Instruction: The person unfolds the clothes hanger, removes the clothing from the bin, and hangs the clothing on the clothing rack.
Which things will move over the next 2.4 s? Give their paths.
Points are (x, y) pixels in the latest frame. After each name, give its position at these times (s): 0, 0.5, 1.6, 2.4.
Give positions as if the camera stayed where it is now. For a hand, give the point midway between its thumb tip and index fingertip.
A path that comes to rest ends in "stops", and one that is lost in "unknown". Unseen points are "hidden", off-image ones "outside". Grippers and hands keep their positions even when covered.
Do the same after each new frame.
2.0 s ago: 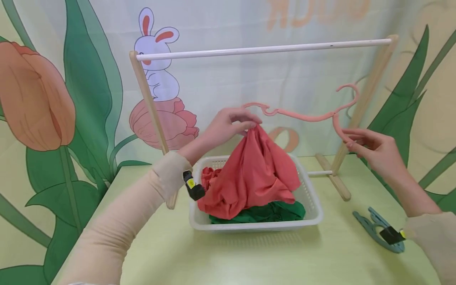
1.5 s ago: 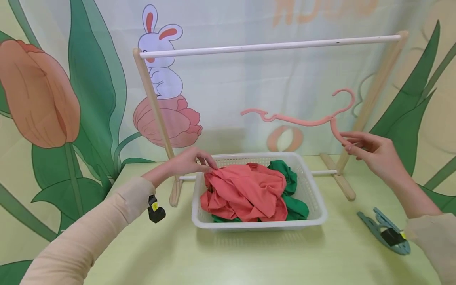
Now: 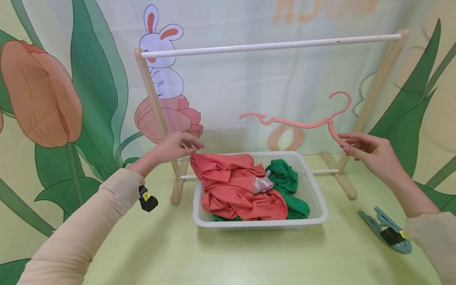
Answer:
left hand: (203, 150) (232, 161) (206, 165) (219, 144)

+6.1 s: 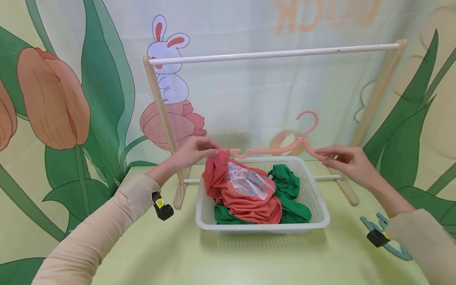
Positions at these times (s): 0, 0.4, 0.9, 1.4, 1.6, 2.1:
coral red T-shirt: (239, 188) (238, 187) (234, 180) (234, 179) (233, 175) (230, 174)
pink folding hanger: (301, 139) (293, 136) (262, 140) (279, 128) (290, 123) (303, 119)
left hand: (221, 151) (226, 146) (245, 136) (237, 136) (229, 133) (209, 128)
right hand: (313, 156) (306, 153) (278, 154) (292, 146) (301, 143) (313, 139)

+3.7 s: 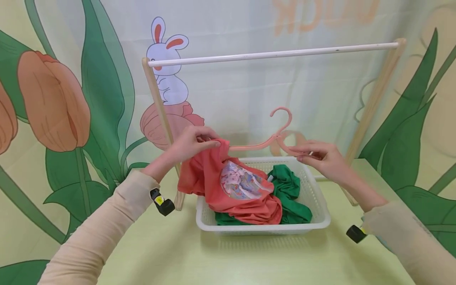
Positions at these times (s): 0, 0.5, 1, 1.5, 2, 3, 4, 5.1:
pink folding hanger: (277, 136) (251, 143) (251, 134) (242, 131) (244, 128) (213, 121) (195, 130) (191, 145)
left hand: (222, 143) (232, 143) (231, 139) (230, 134) (226, 139) (202, 137) (191, 146) (190, 163)
right hand: (289, 153) (269, 157) (267, 150) (257, 149) (260, 143) (250, 159) (240, 160) (263, 164)

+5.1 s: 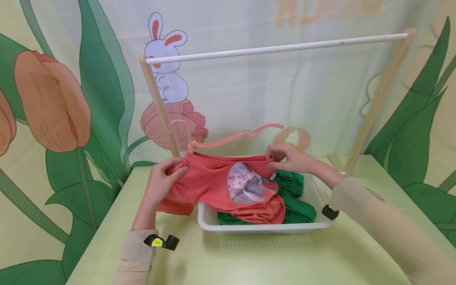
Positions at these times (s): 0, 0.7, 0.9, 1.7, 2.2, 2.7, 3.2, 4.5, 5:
coral red T-shirt: (229, 184) (234, 185) (234, 185) (236, 185) (236, 184) (236, 184) (238, 182) stops
pink folding hanger: (192, 144) (198, 150) (198, 151) (203, 156) (205, 153) (210, 146) (219, 144) (225, 139) (224, 136)
left hand: (191, 162) (195, 166) (195, 168) (197, 170) (198, 166) (201, 162) (209, 159) (212, 153) (212, 151)
right hand: (265, 163) (279, 160) (282, 159) (292, 153) (285, 148) (278, 145) (269, 145) stops

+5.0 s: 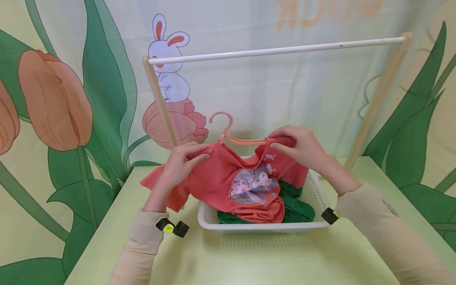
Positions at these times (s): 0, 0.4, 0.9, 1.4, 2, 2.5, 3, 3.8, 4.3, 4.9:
coral red T-shirt: (241, 180) (243, 182) (248, 176) (254, 170) (265, 164) (272, 158) (273, 151) (278, 155) (281, 152) (289, 144)
pink folding hanger: (224, 136) (231, 138) (241, 125) (253, 111) (273, 97) (284, 84) (279, 75) (280, 82) (285, 77) (298, 71)
left hand: (213, 151) (217, 152) (200, 145) (193, 142) (175, 141) (173, 141) (178, 138) (162, 107) (169, 111) (169, 112)
right hand: (267, 143) (268, 146) (280, 135) (293, 125) (310, 117) (324, 104) (322, 92) (320, 99) (326, 93) (330, 86)

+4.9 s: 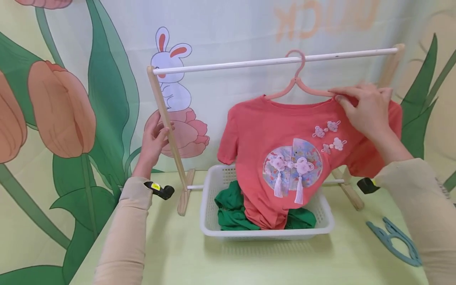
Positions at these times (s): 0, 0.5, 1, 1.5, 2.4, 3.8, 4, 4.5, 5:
coral red T-shirt: (289, 150) (286, 152) (283, 151) (285, 152) (288, 151) (294, 134) (294, 135) (294, 139) (293, 140)
right hand: (327, 95) (321, 102) (318, 104) (304, 103) (254, 200) (282, 129) (279, 134) (274, 148) (275, 158)

